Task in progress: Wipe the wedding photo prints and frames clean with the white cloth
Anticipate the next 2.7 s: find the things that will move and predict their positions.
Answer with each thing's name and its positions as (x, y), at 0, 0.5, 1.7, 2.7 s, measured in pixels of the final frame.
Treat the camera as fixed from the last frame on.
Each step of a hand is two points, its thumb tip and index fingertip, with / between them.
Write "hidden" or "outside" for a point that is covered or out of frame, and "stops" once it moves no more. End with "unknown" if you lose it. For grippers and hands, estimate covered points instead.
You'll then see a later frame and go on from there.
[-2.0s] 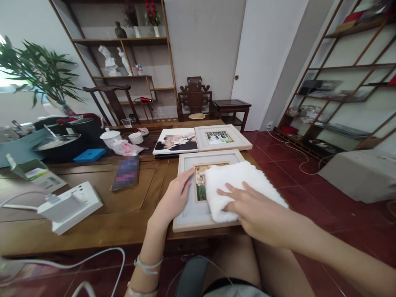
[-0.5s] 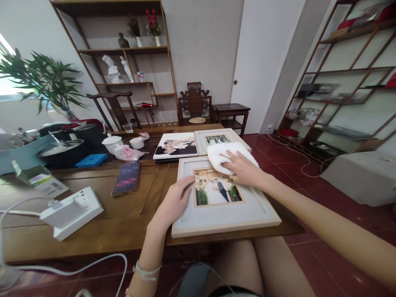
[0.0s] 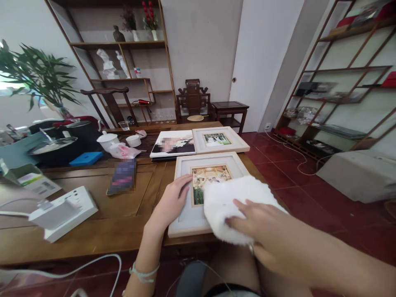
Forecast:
white fluffy cloth: (240, 206) (232, 156) (252, 197) (273, 197)
framed wedding photo with golden backdrop: (214, 186) (216, 185) (210, 186) (208, 128)
left hand: (189, 186)/(196, 178) (190, 185)/(196, 177) (187, 188)/(187, 184) (175, 134)/(180, 132)
right hand: (251, 235)/(222, 225) (223, 171)/(213, 158) (275, 230)/(256, 226) (272, 126)/(254, 132)

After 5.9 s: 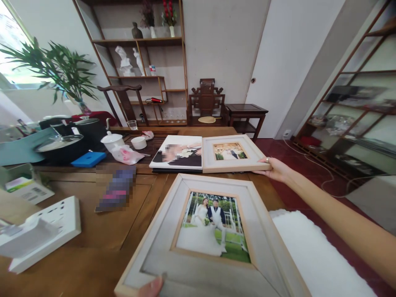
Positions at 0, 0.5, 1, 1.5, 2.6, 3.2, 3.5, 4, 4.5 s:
white fluffy cloth: (316, 256) (316, 256) (325, 285) outside (260, 213) (257, 216) (257, 218) (257, 215) (258, 212)
framed wedding photo with green garden: hidden hidden (210, 218) (212, 214) (220, 218) stops
right hand: (258, 164)/(256, 158) (279, 175)/(271, 162) outside/(308, 284) outside (292, 259)/(261, 239) (280, 249)/(273, 254) (277, 247)/(274, 256) (279, 248)/(276, 255) (289, 253)/(260, 237)

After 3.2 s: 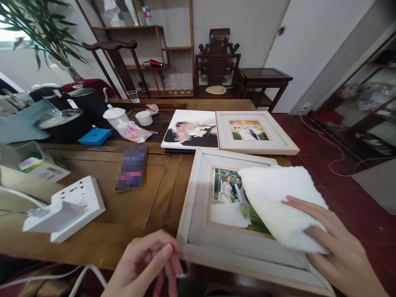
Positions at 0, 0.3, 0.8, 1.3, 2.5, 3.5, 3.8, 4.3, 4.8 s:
white fluffy cloth: (285, 205) (283, 210) (284, 207) (279, 193) (264, 156) (276, 183) (288, 239) (271, 158) (280, 214)
left hand: (179, 241)/(181, 252) (179, 198)/(174, 204) (185, 197)/(187, 193) (193, 206)/(190, 193) (203, 208)/(215, 191) (203, 198)/(211, 179) (201, 199)/(210, 181) (209, 201)/(215, 184) (207, 200)/(212, 182)
right hand: (311, 240)/(304, 245) (306, 236)/(302, 244) (308, 237)/(307, 245) (319, 243)/(290, 228) (277, 180)/(256, 177) (286, 219)/(259, 205) (309, 290)/(276, 276) (278, 182)/(254, 169) (316, 282)/(265, 255)

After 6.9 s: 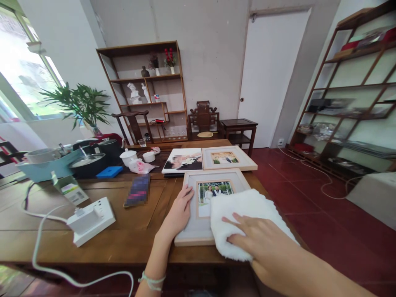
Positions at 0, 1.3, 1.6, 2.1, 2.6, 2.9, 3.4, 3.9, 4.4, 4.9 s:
white fluffy cloth: (249, 221) (237, 183) (232, 174) (238, 211) (235, 171) (239, 204) (232, 185) (229, 191) (228, 198) (221, 186)
right hand: (259, 257)/(225, 243) (244, 203)/(223, 196) (238, 185)/(218, 184) (254, 243)/(222, 229) (234, 185)/(219, 179) (245, 230)/(220, 222) (233, 205)/(216, 193) (233, 210)/(211, 206) (235, 222)/(211, 208) (226, 204)/(204, 200)

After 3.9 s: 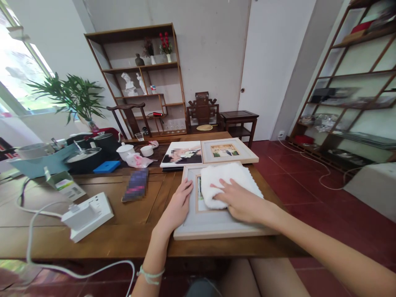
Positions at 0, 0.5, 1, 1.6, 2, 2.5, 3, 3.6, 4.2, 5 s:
white fluffy cloth: (229, 184) (229, 192) (221, 179) (227, 186) (220, 172) (225, 196) (212, 190) (244, 194) (201, 168) (239, 164)
left hand: (190, 194)/(197, 185) (189, 194)/(197, 184) (189, 194)/(197, 185) (189, 194)/(196, 184) (189, 193)/(196, 184) (189, 194)/(196, 185) (187, 188)/(192, 178) (193, 193)/(196, 185) stops
right hand: (234, 203)/(211, 199) (235, 216)/(211, 201) (226, 197)/(204, 193) (234, 205)/(210, 198) (222, 189)/(202, 183) (244, 219)/(213, 214) (211, 212)/(192, 208) (273, 214)/(249, 219) (209, 177)/(195, 179) (244, 175)/(230, 170)

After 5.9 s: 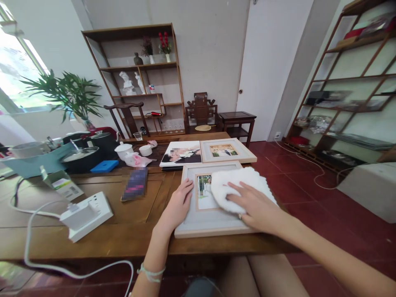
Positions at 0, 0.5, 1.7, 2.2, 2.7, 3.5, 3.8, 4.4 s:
white fluffy cloth: (241, 190) (240, 178) (241, 194) (235, 176) (236, 188) (229, 167) (232, 207) (224, 160)
right hand: (245, 212)/(223, 199) (243, 196)/(224, 190) (244, 215)/(221, 211) (238, 194)/(218, 186) (241, 210)/(220, 207) (227, 184)/(211, 178) (247, 233)/(217, 230) (223, 178)/(210, 168)

